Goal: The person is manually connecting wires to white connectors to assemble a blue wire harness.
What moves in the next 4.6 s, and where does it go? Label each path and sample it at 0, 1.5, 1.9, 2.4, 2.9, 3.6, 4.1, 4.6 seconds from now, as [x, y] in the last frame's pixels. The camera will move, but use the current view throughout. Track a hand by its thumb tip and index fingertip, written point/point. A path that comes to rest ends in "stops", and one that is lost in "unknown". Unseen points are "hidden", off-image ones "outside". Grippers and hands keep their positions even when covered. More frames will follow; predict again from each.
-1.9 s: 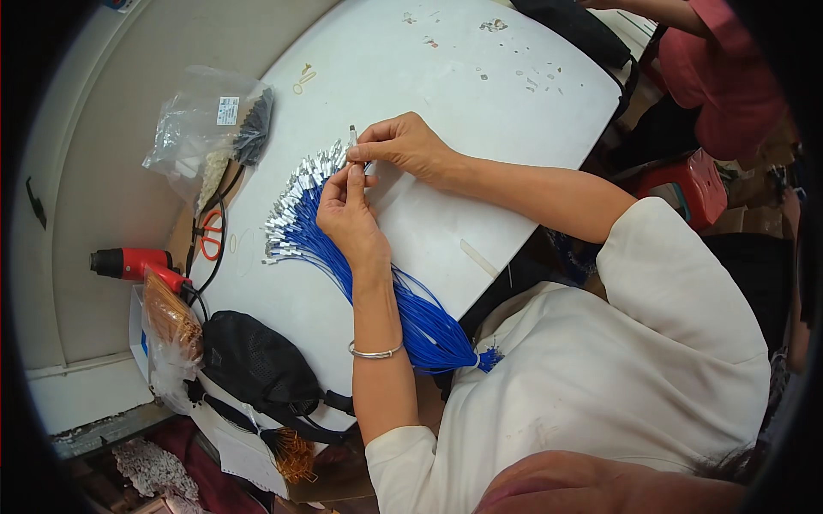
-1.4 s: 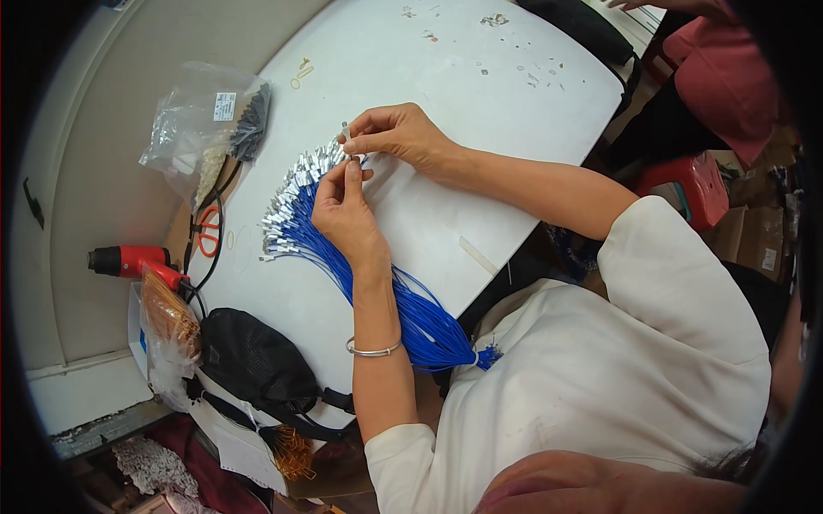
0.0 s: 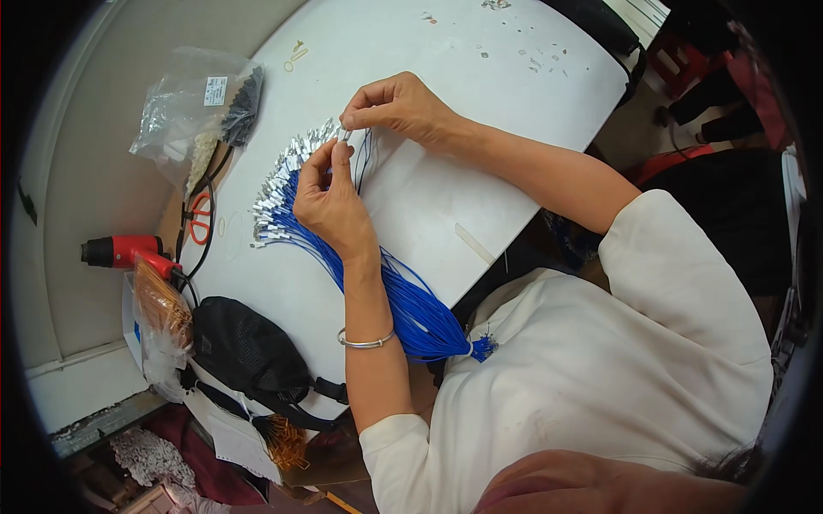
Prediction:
left hand: [344, 147]/[336, 142] [347, 146]/[349, 144] [383, 154]/[383, 145] [339, 152]/[339, 146] [347, 153]/[349, 151] [327, 164]/[327, 151] [336, 153]/[329, 144] [338, 146]/[341, 146]
right hand: [347, 123]/[345, 126] [340, 121]/[340, 128] [361, 117]/[355, 114] [346, 133]/[340, 128] [341, 133]/[342, 135] [363, 114]/[365, 109] [352, 125]/[349, 119] [341, 142]/[334, 136]

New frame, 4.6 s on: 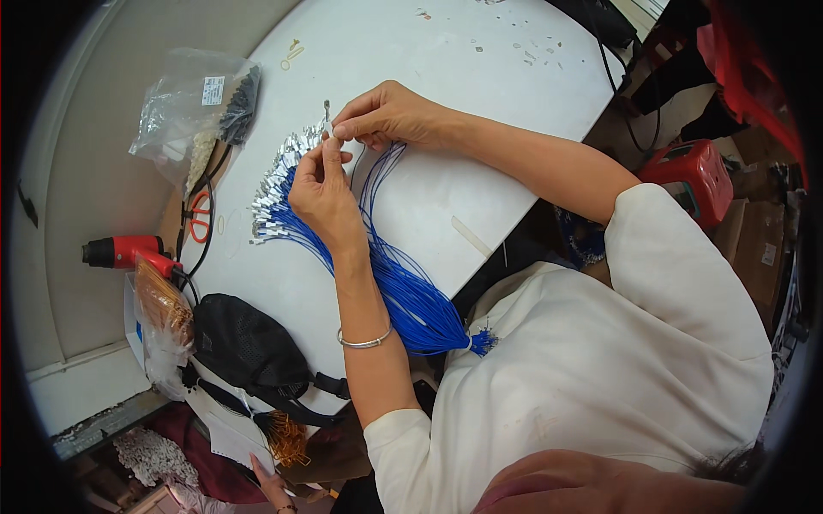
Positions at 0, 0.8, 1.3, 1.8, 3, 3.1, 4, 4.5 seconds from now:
right hand: [337, 138]/[331, 133] [329, 132]/[328, 130] [332, 137]/[330, 135] [333, 121]/[335, 125] [335, 130]/[339, 134] [336, 130]/[340, 135] [334, 135]/[334, 137] [339, 130]/[340, 131]

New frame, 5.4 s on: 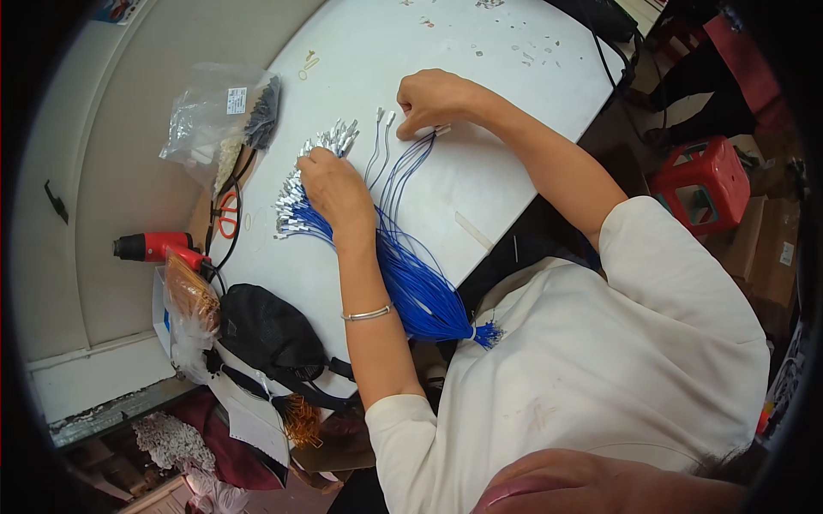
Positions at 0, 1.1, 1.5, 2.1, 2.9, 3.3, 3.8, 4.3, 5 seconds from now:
left hand: [337, 160]/[331, 158] [307, 148]/[306, 145] [294, 184]/[288, 174] [340, 190]/[332, 183] [312, 188]/[294, 182] [332, 166]/[340, 158] [310, 162]/[334, 146] [328, 177]/[349, 161] [324, 164]/[332, 159]
right hand: [415, 129]/[420, 122] [354, 185]/[363, 187] [340, 201]/[350, 197] [342, 154]/[345, 161] [325, 143]/[335, 153] [323, 179]/[335, 173] [364, 232]/[363, 222] [343, 181]/[347, 181] [336, 159]/[344, 157]

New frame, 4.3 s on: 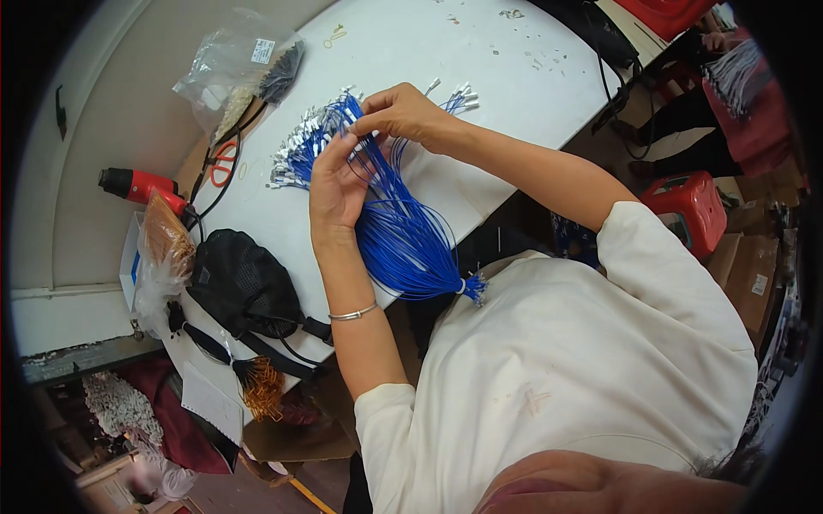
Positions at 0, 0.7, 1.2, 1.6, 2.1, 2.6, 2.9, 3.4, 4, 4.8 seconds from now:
left hand: [342, 128]/[362, 120] [337, 119]/[346, 117] [323, 102]/[328, 106] [338, 106]/[349, 111] [329, 112]/[335, 111] [317, 109]/[327, 105] [317, 104]/[338, 98] [353, 95]/[358, 87] [366, 100]/[366, 100] [365, 99]/[356, 109]
right hand: [356, 134]/[359, 136] [352, 115]/[359, 115] [357, 130]/[361, 131] [360, 120]/[365, 125] [365, 129]/[373, 135] [349, 140]/[359, 147] [367, 136]/[381, 146] [433, 92]/[431, 88] [375, 89]/[370, 92] [376, 92]/[372, 93]

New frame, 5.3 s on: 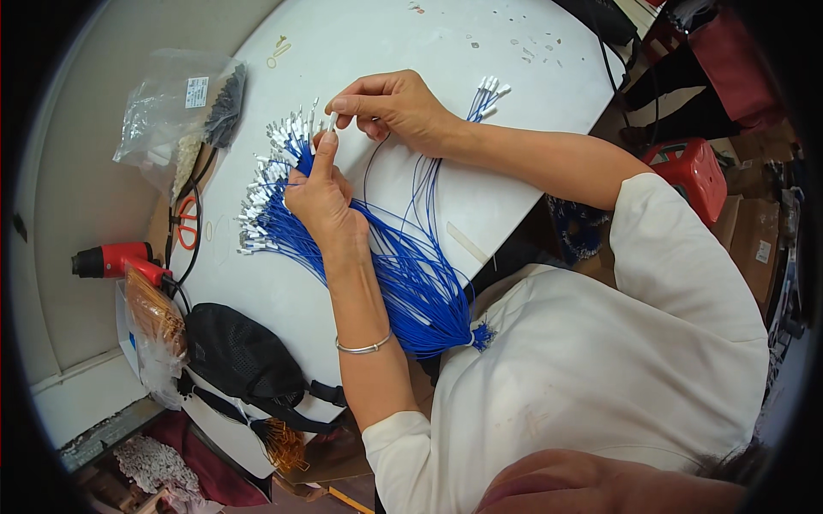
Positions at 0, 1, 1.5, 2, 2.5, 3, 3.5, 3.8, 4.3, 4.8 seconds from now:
left hand: [326, 131]/[318, 143] [320, 134]/[332, 139] [327, 133]/[325, 144] [340, 133]/[337, 147] [326, 135]/[331, 140] [323, 136]/[328, 142] [326, 138]/[330, 142] [330, 137]/[335, 145] [334, 135]/[335, 141] [330, 134]/[328, 138]
right hand: [336, 110]/[331, 114] [333, 117]/[331, 121] [337, 123]/[336, 123] [334, 132]/[333, 129] [337, 113]/[337, 116] [339, 113]/[336, 116] [336, 126]/[337, 128] [336, 128]/[338, 128] [337, 117]/[336, 117] [333, 116]/[329, 118]

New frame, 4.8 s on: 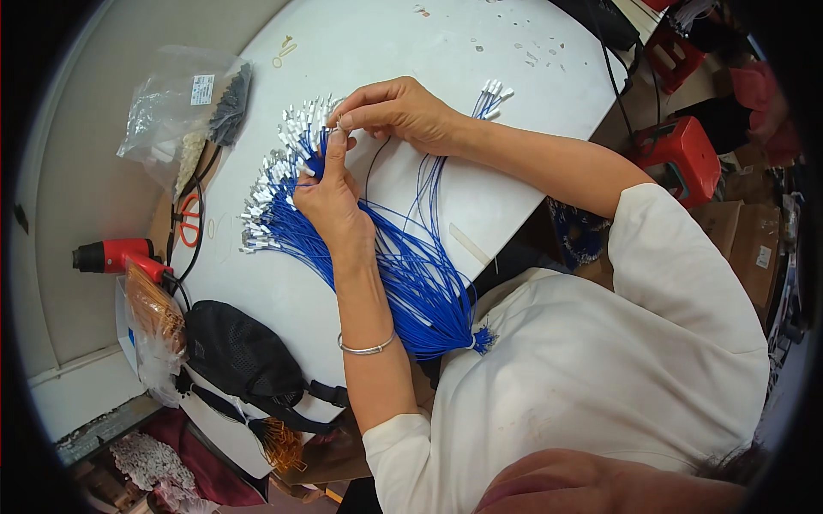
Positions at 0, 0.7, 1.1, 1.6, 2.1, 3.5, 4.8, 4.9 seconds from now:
left hand: [336, 133]/[334, 137] [345, 135]/[340, 140] [332, 137]/[335, 150] [337, 136]/[337, 148] [346, 139]/[343, 153] [345, 137]/[344, 148] [341, 140]/[341, 138] [335, 137]/[347, 135]
right hand: [340, 115]/[335, 117] [343, 120]/[343, 122] [338, 131]/[340, 132] [345, 121]/[347, 122] [342, 131]/[345, 130] [346, 121]/[347, 121] stops

